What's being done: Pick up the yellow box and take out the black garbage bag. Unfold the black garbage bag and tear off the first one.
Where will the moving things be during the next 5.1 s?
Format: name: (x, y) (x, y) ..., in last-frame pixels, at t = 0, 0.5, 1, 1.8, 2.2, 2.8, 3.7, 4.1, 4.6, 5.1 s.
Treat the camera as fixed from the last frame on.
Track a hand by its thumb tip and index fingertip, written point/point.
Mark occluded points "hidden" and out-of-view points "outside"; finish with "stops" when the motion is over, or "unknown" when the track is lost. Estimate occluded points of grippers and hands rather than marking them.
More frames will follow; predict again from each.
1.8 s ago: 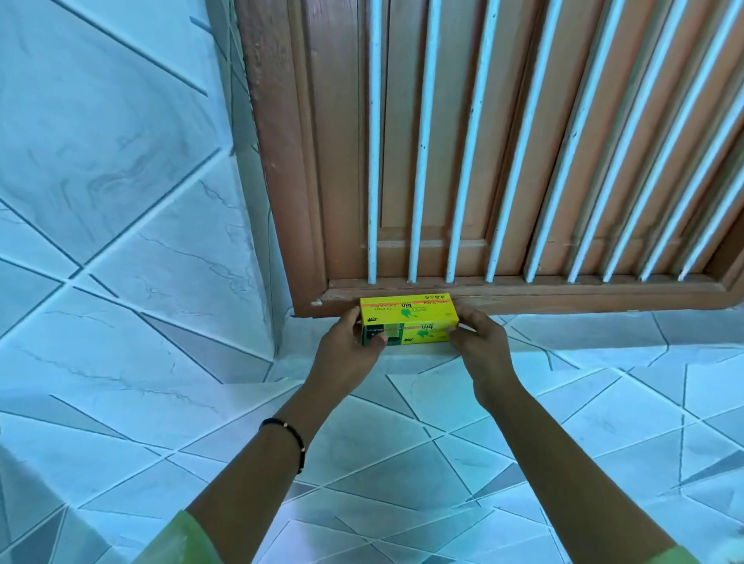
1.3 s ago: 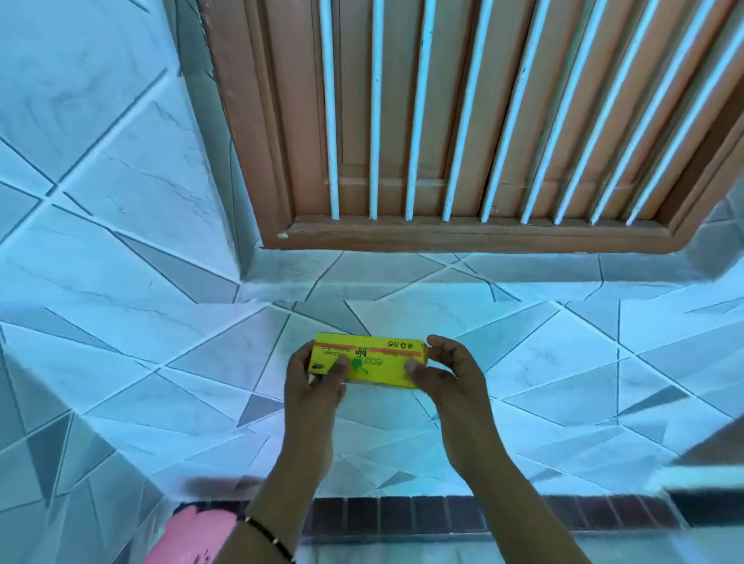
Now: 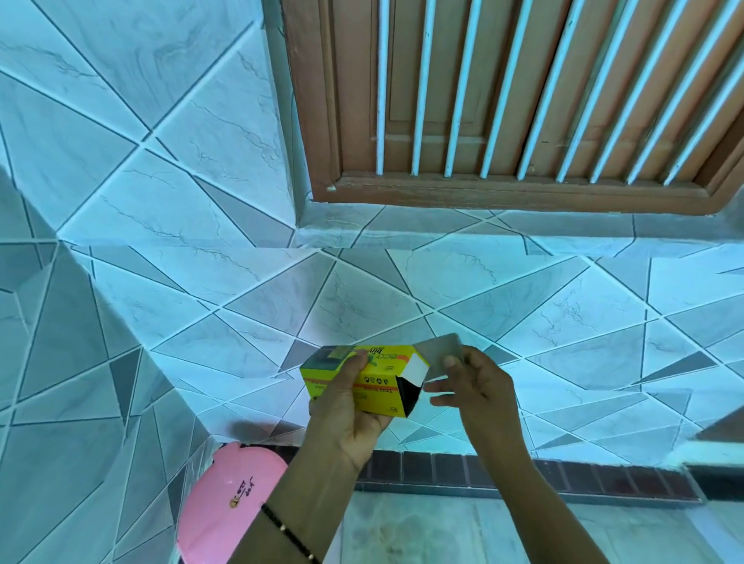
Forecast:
yellow garbage bag box: (364, 377) (366, 335) (347, 300) (395, 197) (395, 204) (386, 205) stops
roll of black garbage bags: hidden (423, 404) (417, 371) (460, 339) (459, 331) (426, 348) (439, 415) (465, 418) (493, 412) (442, 433)
left hand: (372, 352)/(362, 347) (399, 342)/(313, 296) (374, 297)/(291, 266) (377, 195)/(411, 168) (382, 205)/(407, 178) (429, 327)/(420, 331) (378, 357)/(389, 364) (326, 344)/(333, 350) (262, 349)/(277, 348) (423, 373)/(436, 360)
right hand: (443, 356)/(436, 359) (429, 373)/(408, 376) (435, 378)/(417, 367) (472, 351)/(469, 355) (477, 346)/(457, 344) (429, 368)/(423, 357) (444, 407)/(408, 380) (451, 387)/(438, 393) (479, 380)/(458, 378) (416, 397)/(413, 405)

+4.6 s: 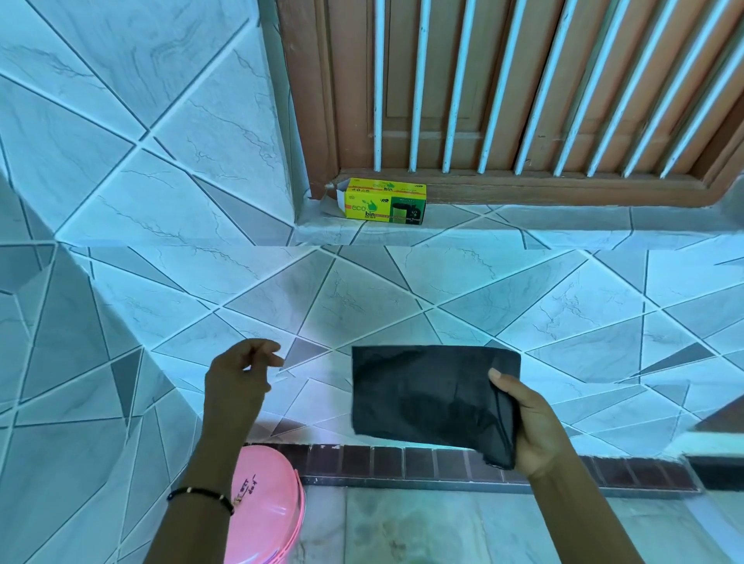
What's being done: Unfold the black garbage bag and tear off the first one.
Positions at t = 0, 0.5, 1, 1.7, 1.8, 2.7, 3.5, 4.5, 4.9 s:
roll of black garbage bags: (494, 405) (444, 426) (460, 411) (437, 423) (433, 423) (486, 373) (446, 406) (456, 423) (452, 428)
left hand: (265, 347)/(279, 345) (425, 367)/(437, 354) (378, 357)/(366, 383) (404, 378)/(404, 352) (423, 378)/(417, 372) (340, 351)/(330, 371) (417, 349)/(424, 364) (408, 369)/(393, 395) (411, 374)/(409, 397)
right hand: (480, 373)/(459, 372) (419, 391)/(415, 399) (449, 403)/(417, 388) (410, 427)/(395, 408) (405, 428)/(392, 409) (474, 403)/(453, 363) (432, 389)/(405, 377) (433, 379)/(425, 375) (437, 369)/(416, 384)

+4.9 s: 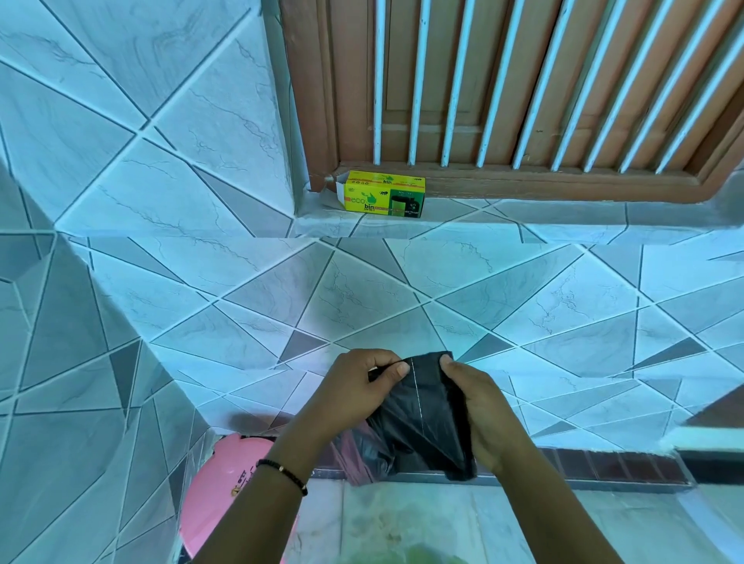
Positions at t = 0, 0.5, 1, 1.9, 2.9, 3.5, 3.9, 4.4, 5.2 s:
roll of black garbage bags: (448, 414) (449, 410) (450, 425) (452, 409) (454, 400) (469, 343) (463, 354) (468, 350) (489, 330)
single black garbage bag: (374, 436) (383, 431) (386, 443) (387, 449) (379, 435) (354, 436) (376, 427) (377, 427) (374, 439)
left hand: (409, 361)/(406, 384) (414, 359)/(417, 379) (424, 356)/(409, 389) (417, 348)/(390, 384) (398, 331)/(375, 367) (407, 397)/(404, 354) (438, 350)/(416, 374) (416, 345)/(410, 337) (423, 363)/(414, 359)
right hand: (434, 357)/(413, 372) (421, 359)/(422, 364) (419, 335)/(423, 371) (435, 327)/(458, 368) (433, 372)/(435, 353) (448, 318)/(457, 277) (449, 310)/(447, 300) (463, 303)/(469, 293) (465, 306)/(474, 293)

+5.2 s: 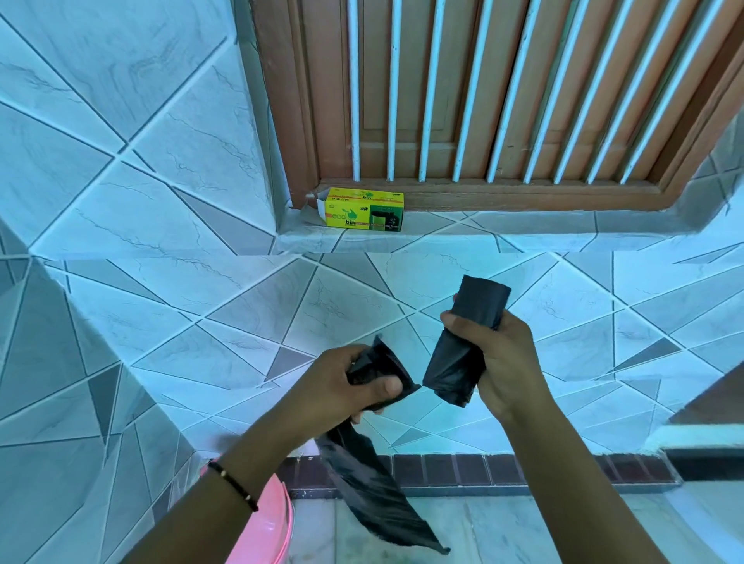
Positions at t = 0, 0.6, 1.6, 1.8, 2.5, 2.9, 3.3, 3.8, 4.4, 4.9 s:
roll of black garbage bags: (467, 340) (441, 363) (448, 351) (445, 348) (393, 362) (411, 376) (419, 379) (431, 340) (412, 310) (413, 325)
single black garbage bag: (358, 454) (349, 418) (379, 440) (389, 442) (348, 444) (356, 451) (356, 446) (321, 354) (342, 451) (338, 447)
left hand: (404, 375)/(395, 372) (387, 336)/(393, 347) (366, 327)/(393, 345) (352, 324)/(387, 331) (367, 382)/(375, 393) (361, 377)/(369, 400) (337, 371)/(341, 383) (325, 307)/(333, 320) (406, 357)/(403, 360) (333, 325)/(343, 334)
right hand: (443, 317)/(452, 304) (407, 388)/(411, 355) (417, 359)/(424, 346) (426, 345)/(393, 331) (371, 381)/(394, 387) (398, 412)/(403, 399) (392, 408)/(414, 415) (393, 336)/(382, 325) (408, 297)/(388, 290) (408, 338)/(416, 319)

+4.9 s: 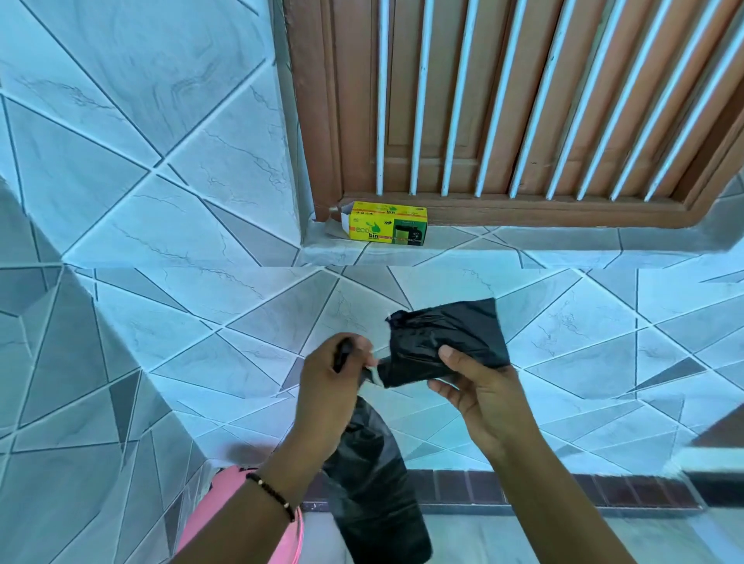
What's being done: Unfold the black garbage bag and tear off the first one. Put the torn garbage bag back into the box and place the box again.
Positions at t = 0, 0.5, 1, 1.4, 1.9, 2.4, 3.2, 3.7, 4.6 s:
yellow garbage bag box: (387, 223) (387, 223) (387, 223) (387, 223) (387, 223) (387, 223) (387, 223) (387, 223) (401, 214)
roll of black garbage bags: (445, 342) (425, 354) (390, 359) (390, 358) (414, 379) (432, 364) (433, 380) (435, 352) (475, 308)
single black garbage bag: (370, 465) (339, 458) (310, 448) (297, 447) (336, 468) (383, 447) (394, 446) (373, 428) (335, 294)
left hand: (363, 340)/(374, 350) (377, 351)/(372, 363) (367, 357)/(355, 332) (350, 367)/(353, 346) (406, 385)/(389, 356) (410, 356)/(404, 353) (391, 353)/(396, 356) (397, 328)/(401, 334) (387, 223)/(381, 196)
right hand: (440, 356)/(448, 337) (424, 366)/(429, 341) (378, 380)/(386, 348) (386, 368)/(391, 345) (400, 381)/(406, 374) (444, 353)/(440, 364) (451, 363)/(444, 373) (450, 355)/(457, 349) (491, 316)/(496, 307)

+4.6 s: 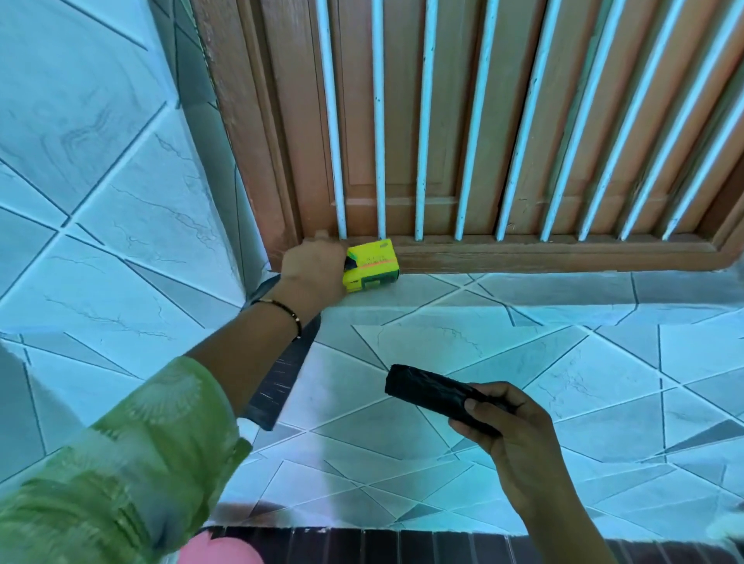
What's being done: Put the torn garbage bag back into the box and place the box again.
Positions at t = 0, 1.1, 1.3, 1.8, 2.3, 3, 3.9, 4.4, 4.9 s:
yellow garbage bag box: (363, 266) (306, 413) (310, 414) (323, 420) (344, 439) (333, 442) (357, 388) (235, 368) (320, 411)
roll of black garbage bags: (444, 397) (392, 437) (407, 443) (409, 451) (403, 451) (403, 426) (444, 435) (433, 420) (414, 431)
single black garbage bag: (282, 366) (397, 562) (361, 555) outside outside outside (347, 541) (311, 485) (364, 556)
left hand: (345, 278)/(339, 245) (312, 389)/(346, 408) (323, 396)/(359, 411) (330, 404)/(373, 427) (346, 418)/(394, 453) (348, 417)/(392, 433) (391, 404)/(366, 377) (244, 354)/(260, 378) (287, 430)/(367, 422)
right hand: (465, 407)/(470, 398) (422, 468)/(411, 458) (425, 469)/(415, 456) (406, 464)/(429, 432) (400, 471)/(396, 445) (404, 499)/(359, 441) (379, 471)/(400, 413) (446, 454)/(448, 423) (387, 454)/(411, 431)

